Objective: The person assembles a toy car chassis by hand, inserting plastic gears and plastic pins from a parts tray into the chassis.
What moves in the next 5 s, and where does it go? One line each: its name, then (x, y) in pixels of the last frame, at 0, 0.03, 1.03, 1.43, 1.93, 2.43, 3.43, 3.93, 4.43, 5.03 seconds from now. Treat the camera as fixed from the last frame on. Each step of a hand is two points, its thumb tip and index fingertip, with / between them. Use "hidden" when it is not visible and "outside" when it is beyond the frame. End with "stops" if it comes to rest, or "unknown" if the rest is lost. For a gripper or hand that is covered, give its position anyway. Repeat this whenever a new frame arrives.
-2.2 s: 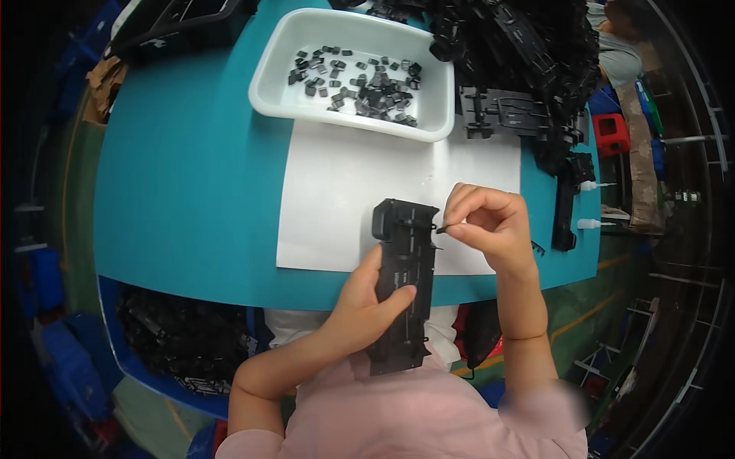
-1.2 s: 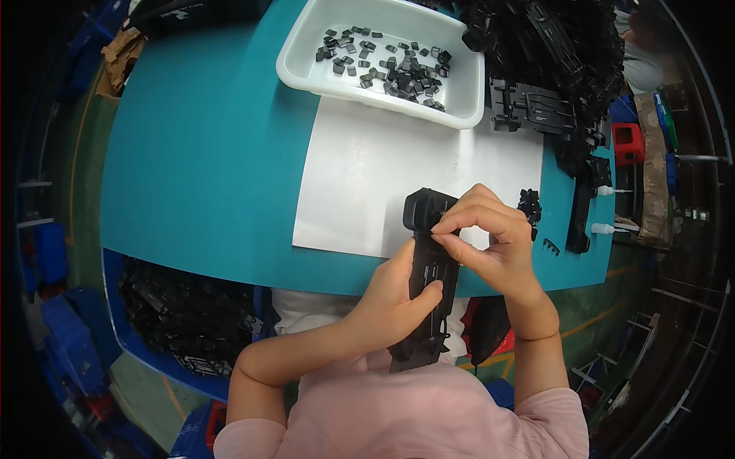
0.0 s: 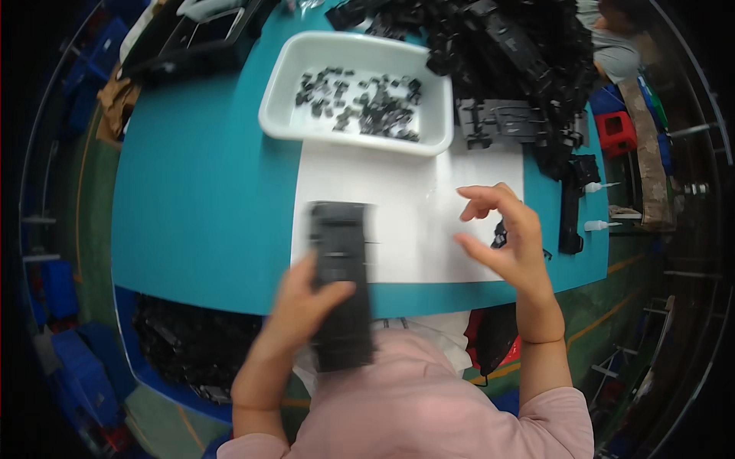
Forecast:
black toy car chassis: (341, 285) (315, 279) (156, 214) stops
black toy car chassis: (505, 122) (505, 122) (407, 239) (411, 264) (394, 270) (374, 276) (375, 271) stops
small black plastic tab: hidden hidden hidden hidden hidden hidden hidden (467, 224) (439, 197) (437, 196)
left hand: (350, 288)/(347, 253) (320, 280)/(314, 245) (421, 290)/(405, 231) (402, 267)/(405, 242) unknown
right hand: (459, 237)/(460, 194) (473, 223)/(475, 184) (411, 279)/(433, 197) (520, 238)/(524, 228) (519, 224)/(522, 222) (519, 229)/(521, 224) (467, 259)/(469, 249) (472, 227)/(473, 223) (449, 202)/(448, 197) (447, 202)/(444, 194)

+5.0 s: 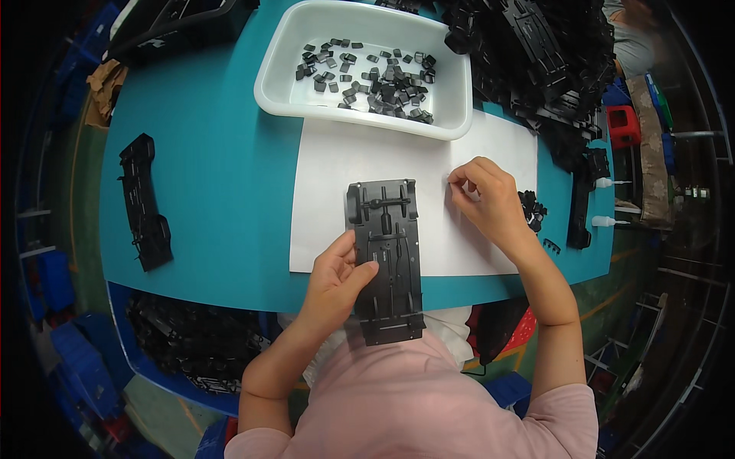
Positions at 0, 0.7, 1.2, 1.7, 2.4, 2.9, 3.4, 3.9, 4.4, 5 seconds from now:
small black plastic tab: (449, 181) (455, 192) (419, 225) (418, 226) (418, 229) (415, 232) (419, 228) hidden hidden hidden
small black plastic tab: hidden hidden hidden hidden hidden hidden hidden hidden (512, 207) (449, 184)
right hand: (459, 188)/(457, 181) (461, 192)/(462, 186) (433, 230)/(431, 222) (430, 231)/(427, 223) (433, 236)/(428, 228) (428, 238)/(425, 231) (432, 238)/(429, 223) (525, 221)/(525, 208) (519, 213)/(517, 204) (459, 189)/(457, 182)

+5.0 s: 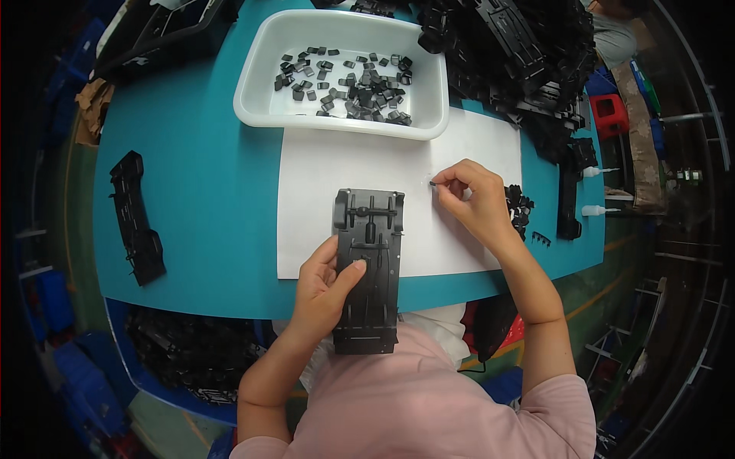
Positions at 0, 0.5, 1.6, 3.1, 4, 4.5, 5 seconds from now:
black toy car chassis: (367, 271) (368, 270) (372, 270) (377, 269) (376, 271) (375, 272) (213, 248)
small black plastic tab: (432, 184) (429, 181) (434, 180) (359, 226) (362, 229) (360, 230) hidden
left hand: (363, 264)/(368, 239) (364, 263)/(370, 239) (369, 260)/(375, 238) (381, 260)/(386, 239) (381, 262)/(388, 243) (379, 265)/(386, 249) (189, 236)/(190, 223)
right hand: (442, 188)/(439, 181) (440, 185)/(433, 175) (440, 179)/(440, 174) (377, 229)/(369, 221) (381, 228)/(372, 218) (376, 231)/(372, 226) (483, 199)/(480, 183)

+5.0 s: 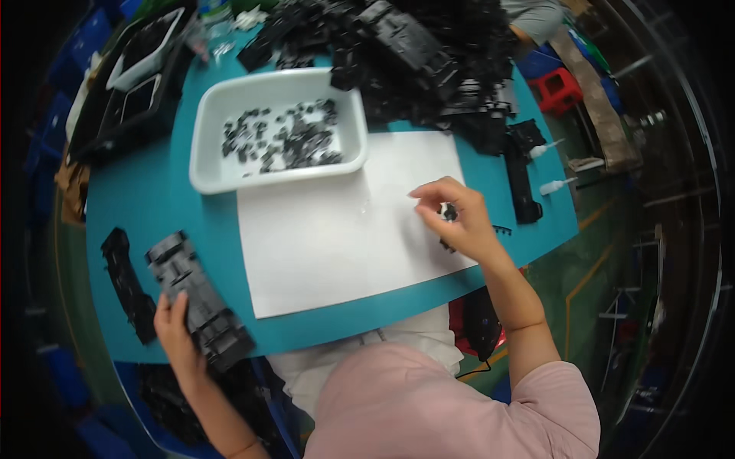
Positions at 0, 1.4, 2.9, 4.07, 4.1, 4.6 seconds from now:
black toy car chassis: (200, 302) (172, 291) stops
black toy car chassis: (520, 176) (373, 309) (299, 275) (371, 311) (368, 309) (341, 286)
left hand: (178, 295)/(177, 284) (349, 276)/(392, 283) (296, 292)/(289, 253) (329, 331)/(335, 288) (333, 335)/(343, 291) (337, 315)/(337, 295)
right hand: (422, 210)/(415, 196) (423, 318)/(400, 265) (450, 211)/(447, 205) (385, 288)/(377, 281) (384, 288)/(375, 281) (412, 257)/(409, 257)

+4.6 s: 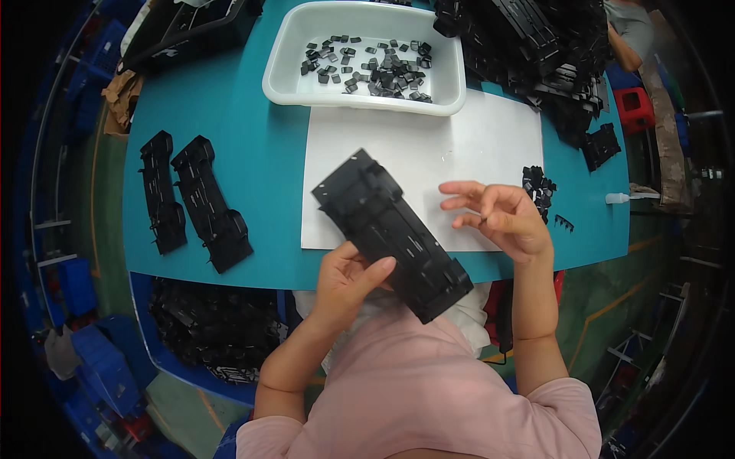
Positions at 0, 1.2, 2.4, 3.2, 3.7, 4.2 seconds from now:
small black plastic tab: (483, 221) (457, 163) (456, 161) (455, 158) (456, 159) (420, 194)
left hand: (391, 264)/(396, 243) (363, 228)/(398, 205) (366, 228)/(400, 205) (361, 218)/(406, 215) unknown
right hand: (488, 220)/(484, 219) (465, 170)/(464, 161) (467, 165)/(465, 158) (467, 163)/(462, 155) (467, 163)/(463, 157) (432, 197)/(426, 189)

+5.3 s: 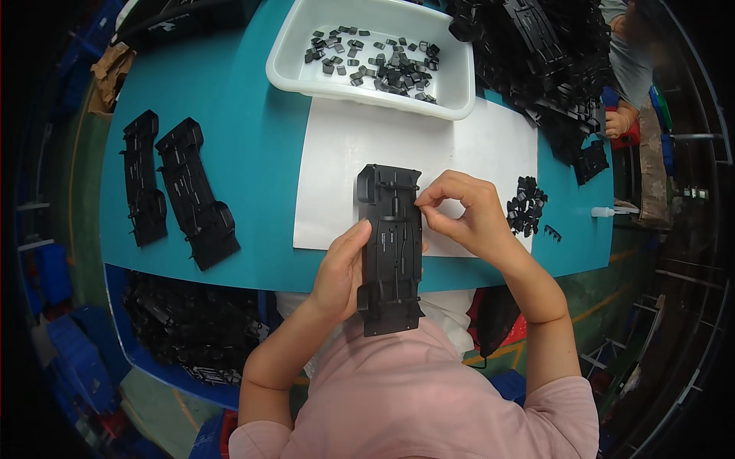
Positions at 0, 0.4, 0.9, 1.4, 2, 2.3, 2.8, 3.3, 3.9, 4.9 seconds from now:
small black plastic tab: hidden hidden (507, 206) (502, 191) (458, 167) (456, 165) (455, 163) (453, 164) (453, 166) (434, 183)
right hand: (431, 210)/(426, 202) (453, 209)/(450, 188) (512, 212)/(516, 207) (504, 195)/(504, 193) (467, 172)/(464, 164) (464, 169)/(463, 162) (466, 172)/(461, 163) (462, 168)/(462, 162) (464, 171)/(462, 165) (444, 184)/(442, 175)

